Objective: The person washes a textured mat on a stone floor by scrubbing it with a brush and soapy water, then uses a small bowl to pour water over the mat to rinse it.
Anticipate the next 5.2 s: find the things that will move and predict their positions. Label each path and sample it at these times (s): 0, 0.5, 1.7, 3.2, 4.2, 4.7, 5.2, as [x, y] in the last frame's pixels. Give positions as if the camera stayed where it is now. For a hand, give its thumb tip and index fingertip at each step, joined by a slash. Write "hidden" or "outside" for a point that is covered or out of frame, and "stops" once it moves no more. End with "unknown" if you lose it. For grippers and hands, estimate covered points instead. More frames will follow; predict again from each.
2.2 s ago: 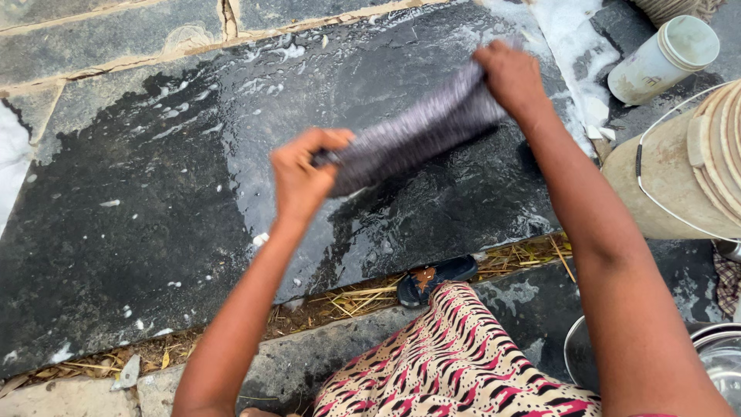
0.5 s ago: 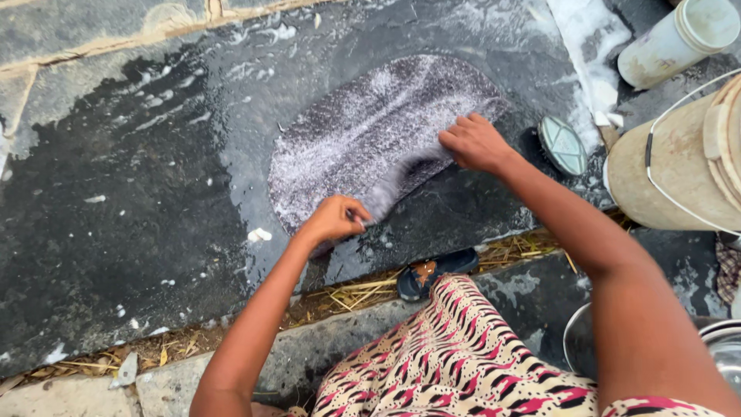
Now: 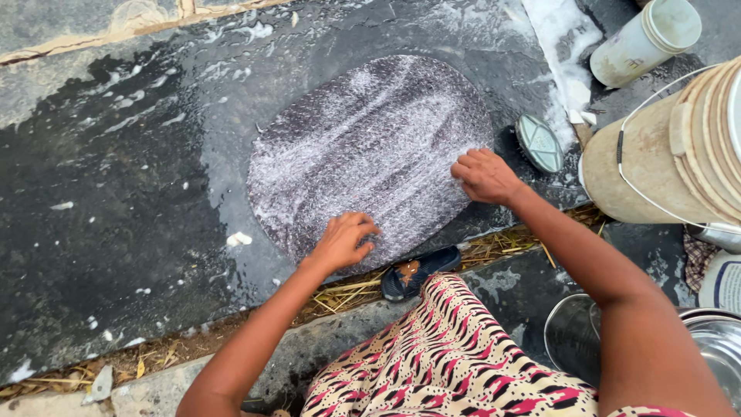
pale green scrub brush: [540, 144] [529, 132] [438, 108] [439, 126] [459, 129] [468, 142] [490, 126]
left hand: [368, 254]/[376, 243] [376, 262]/[377, 215] [380, 246]/[364, 201] [360, 252]/[357, 167] [365, 231]/[349, 186] [358, 220]/[351, 189] [356, 219]/[350, 187]
right hand: [464, 184]/[460, 179] [516, 144]/[539, 109] [427, 131]/[426, 91] [432, 156]/[419, 119] [446, 134]/[461, 105] [462, 160]/[456, 129] [468, 143]/[480, 101]

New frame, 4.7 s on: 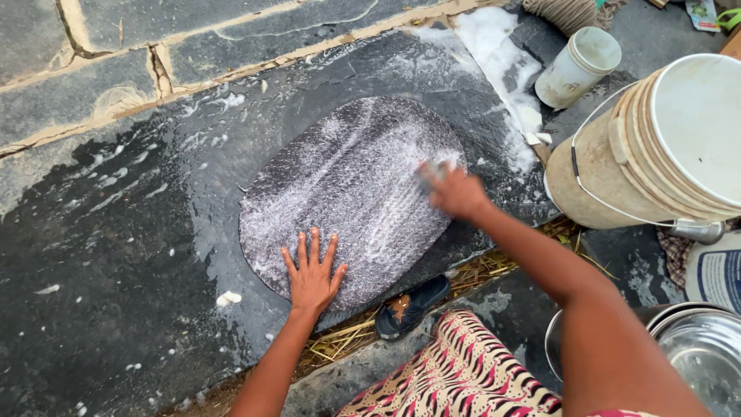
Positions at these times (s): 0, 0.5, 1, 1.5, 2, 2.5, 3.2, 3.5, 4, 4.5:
pale green scrub brush: [434, 177] [452, 160] [450, 160] [449, 158] [422, 161] [340, 218] stops
left hand: [345, 265]/[335, 235] [343, 263]/[333, 233] [344, 264]/[334, 235] [344, 263]/[333, 234] [343, 262]/[333, 233] [337, 258]/[319, 232] [301, 244]/[296, 231] [261, 243]/[240, 238] [257, 237]/[246, 246] [271, 253]/[253, 247]
right hand: [434, 194]/[424, 167] [438, 177]/[442, 139] [439, 181]/[442, 142] [437, 178]/[439, 140] [416, 177]/[412, 145] [346, 237]/[322, 209] [349, 235]/[325, 210] [349, 234]/[325, 211] [351, 235]/[325, 211] [355, 238]/[328, 213]

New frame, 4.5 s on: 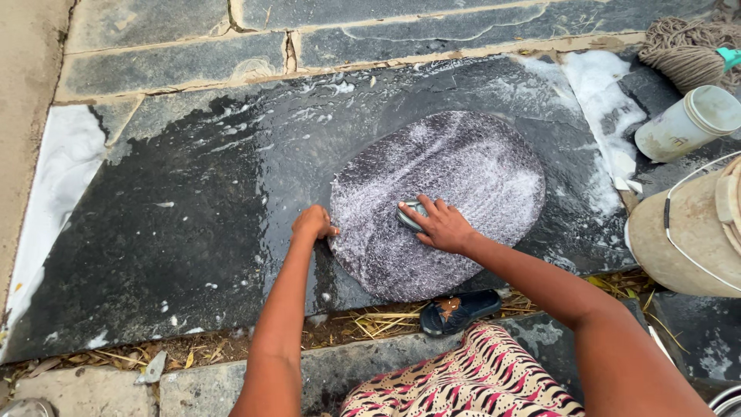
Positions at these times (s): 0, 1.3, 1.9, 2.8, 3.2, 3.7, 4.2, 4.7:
pale green scrub brush: [415, 215] [419, 211] [447, 168] [448, 171] [447, 171] [446, 172] [390, 256] [458, 157]
left hand: [338, 231]/[324, 220] [363, 211]/[345, 201] [379, 239]/[343, 191] stops
right hand: [419, 236]/[401, 206] [426, 232]/[403, 202] [442, 185]/[435, 158] [442, 190]/[438, 159] [442, 191]/[438, 159] [440, 192]/[438, 162] [399, 276]/[375, 254] [452, 173]/[449, 148]

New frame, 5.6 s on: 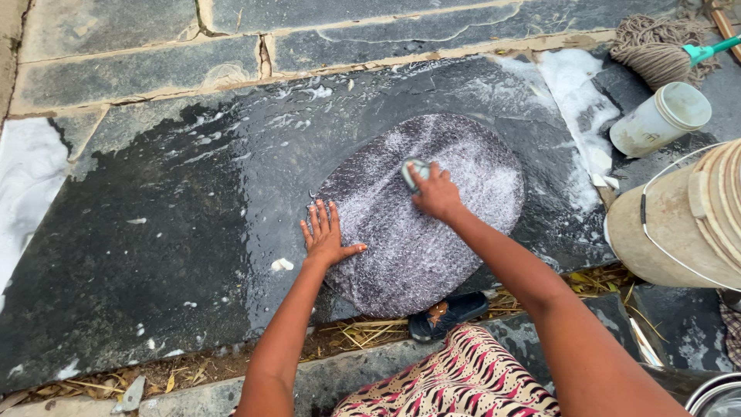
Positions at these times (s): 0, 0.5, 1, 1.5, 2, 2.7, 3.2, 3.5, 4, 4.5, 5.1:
pale green scrub brush: [418, 176] [396, 196] [434, 158] [351, 185] [407, 146] [443, 145] [414, 158] [353, 200] [468, 169] [443, 241] [492, 205]
left hand: [365, 248]/[329, 203] [367, 250]/[330, 203] [371, 249]/[333, 203] [373, 251]/[334, 205] [373, 250]/[336, 204] [376, 250]/[325, 205] [378, 249]/[319, 204] [375, 251]/[319, 205] [377, 249]/[326, 201] [384, 256]/[391, 219] [392, 257]/[389, 213]
right hand: [415, 197]/[412, 165] [403, 222]/[382, 194] [427, 179]/[426, 150] [352, 208]/[343, 182] [401, 166]/[402, 141] [438, 168]/[435, 141] [405, 176]/[412, 153] [362, 221]/[347, 197] [463, 192]/[462, 162] [451, 263]/[436, 234] [491, 225]/[491, 199]

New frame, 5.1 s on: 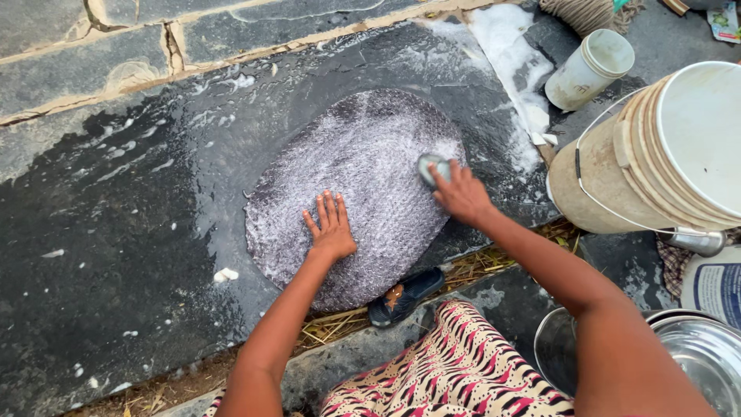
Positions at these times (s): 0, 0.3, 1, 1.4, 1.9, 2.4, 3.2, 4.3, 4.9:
oval grey-purple textured mat: [355, 199] [355, 199] [355, 199] [355, 199] [355, 199] [355, 199] [355, 199] [372, 158] [368, 161]
pale green scrub brush: [435, 171] [394, 220] [433, 160] [391, 215] [463, 133] [373, 176] [398, 213] [429, 146] [447, 154]
left hand: [345, 239]/[335, 195] [345, 240]/[335, 196] [368, 254]/[343, 197] [372, 257]/[341, 198] [371, 255]/[341, 197] [369, 262]/[342, 199] [367, 264]/[338, 202] [368, 226]/[357, 198] [356, 227]/[352, 201]
right hand: [437, 192]/[435, 165] [402, 241]/[389, 215] [431, 180]/[431, 152] [397, 234]/[380, 203] [453, 152]/[455, 125] [373, 199]/[367, 172] [406, 235]/[394, 210] [430, 168]/[422, 136] [445, 178]/[441, 142]

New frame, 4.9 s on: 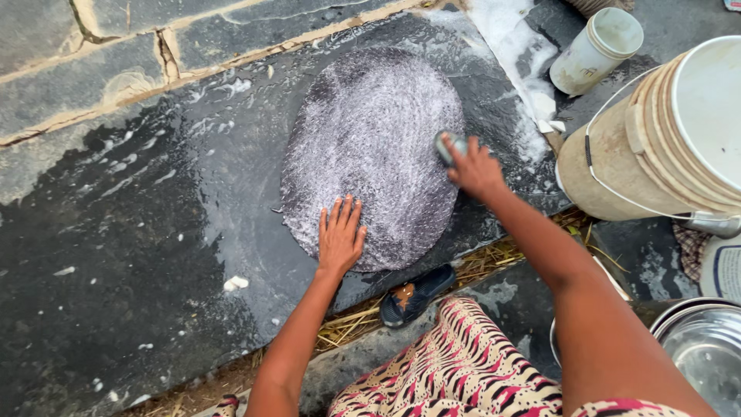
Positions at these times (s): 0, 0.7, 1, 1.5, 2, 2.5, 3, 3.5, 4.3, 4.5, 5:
oval grey-purple textured mat: [372, 159] [374, 158] [380, 164] [382, 165] [388, 162] [369, 157] [360, 155] [359, 147] [360, 142] [366, 146] [376, 153]
pale green scrub brush: [452, 148] [455, 158] [463, 174] [456, 174] [456, 160] [409, 95] [376, 195] [440, 177] [452, 162] [463, 158] [414, 230]
left hand: [361, 226]/[357, 200] [344, 225]/[335, 202] [312, 211]/[287, 201] [301, 205]/[285, 206] [303, 208]/[295, 213] [324, 233]/[316, 243] [327, 240]/[314, 252] [339, 243]/[321, 248] [392, 246]/[387, 235] [405, 256]/[396, 239] [402, 252]/[395, 241]
right hand: [450, 173]/[445, 136] [446, 185]/[474, 135] [443, 185]/[475, 151] [441, 179]/[465, 159] [442, 168]/[465, 153] [398, 103]/[423, 80] [379, 218]/[378, 181] [436, 201]/[428, 166] [448, 186]/[449, 149] [457, 181]/[459, 139] [427, 249]/[402, 220]

